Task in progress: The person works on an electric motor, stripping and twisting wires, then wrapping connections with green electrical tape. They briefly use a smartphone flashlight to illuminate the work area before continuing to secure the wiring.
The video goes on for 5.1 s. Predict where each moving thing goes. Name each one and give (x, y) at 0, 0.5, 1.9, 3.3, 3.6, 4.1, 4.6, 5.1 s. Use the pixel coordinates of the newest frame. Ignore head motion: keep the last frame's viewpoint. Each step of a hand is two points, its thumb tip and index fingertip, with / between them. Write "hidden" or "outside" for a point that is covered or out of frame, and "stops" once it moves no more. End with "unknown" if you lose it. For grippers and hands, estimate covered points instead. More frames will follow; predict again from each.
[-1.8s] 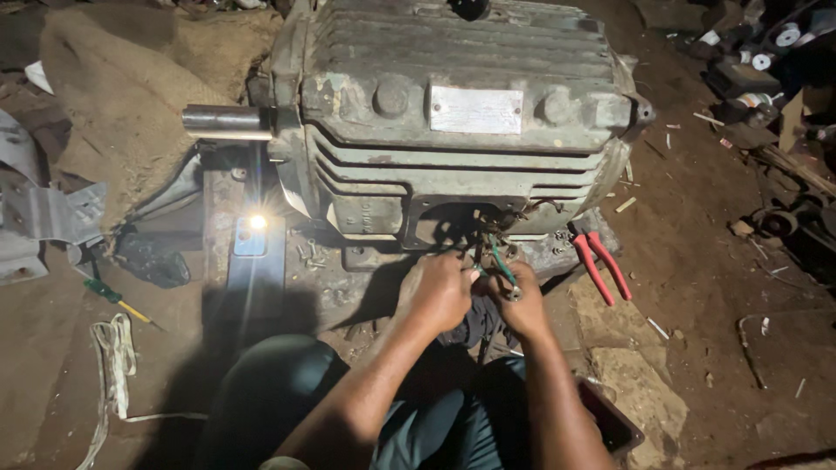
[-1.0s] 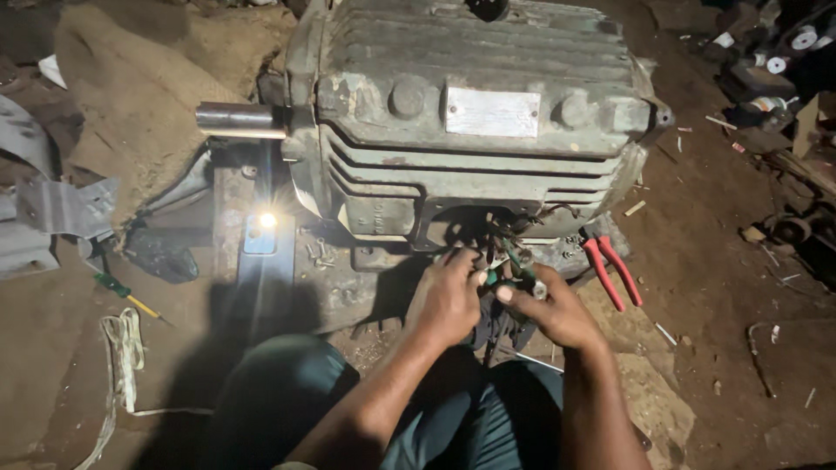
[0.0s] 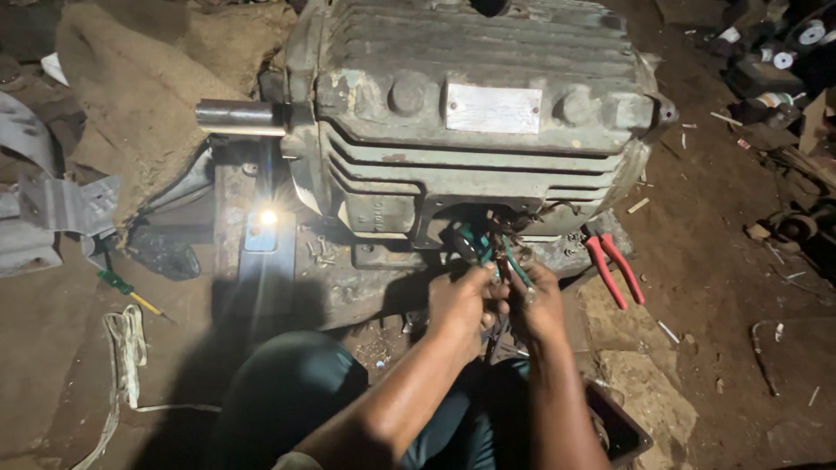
green electrical tape roll: (470, 244) (460, 259) hidden (480, 272) (480, 263) (518, 273) (494, 263) (469, 252)
green-taped motor wire with ring terminal: (517, 270) (514, 271) (515, 269) (523, 262) (516, 272) (510, 270) (500, 258) (513, 269)
left hand: (491, 266)/(494, 275) (488, 260)/(499, 279) (486, 267)/(479, 266) (495, 283)/(496, 283) (489, 269)/(494, 281) (476, 280)/(468, 274) (474, 294)/(473, 283) (486, 287)/(474, 280)
right hand: (508, 265)/(501, 263) (497, 287)/(493, 270) (500, 267)/(501, 267) (518, 267)/(518, 254) (497, 287)/(504, 259) (517, 289)/(519, 267) (484, 271)/(479, 258) (508, 288)/(512, 265)

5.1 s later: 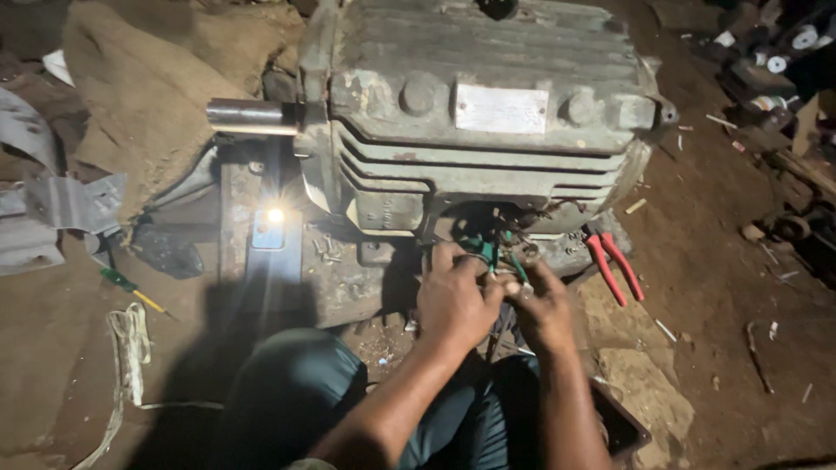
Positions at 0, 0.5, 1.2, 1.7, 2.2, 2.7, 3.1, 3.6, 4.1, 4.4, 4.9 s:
green electrical tape roll: (475, 249) (506, 271) (492, 258) (480, 246) (485, 243) (469, 234) (506, 266) (530, 269) (533, 284) (565, 319) (571, 316)
green-taped motor wire with ring terminal: (517, 266) (516, 268) (505, 249) (518, 261) (522, 258) (508, 252) (502, 263) (506, 267) (510, 267) (507, 268) (503, 260)
left hand: (492, 283)/(480, 276) (498, 263)/(482, 259) (486, 274)/(483, 269) (504, 277)/(491, 270) (502, 280)/(491, 271) (501, 263)/(494, 269) (483, 260)/(471, 242) (492, 247)/(479, 237) (482, 249)/(480, 239) (485, 246)/(481, 237) (495, 242)/(478, 237)
right hand: (513, 285)/(516, 262) (502, 279)/(507, 262) (473, 268)/(474, 255) (510, 270)/(514, 250) (493, 259)/(489, 241) (484, 264)/(486, 245) (507, 279)/(511, 258) (509, 270)/(516, 272) (526, 271)/(534, 283) (585, 314)/(582, 322) (570, 304)/(581, 312)

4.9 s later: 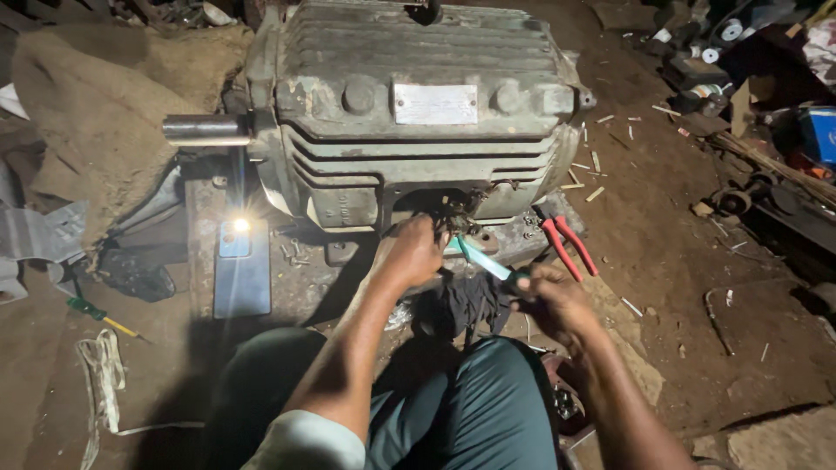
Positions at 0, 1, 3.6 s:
green electrical tape roll: (520, 287) (527, 295) (537, 241)
left hand: (451, 229)/(435, 226) (520, 273)/(509, 281) (512, 339)/(495, 322)
right hand: (523, 280)/(535, 287) (525, 295)/(518, 289) outside

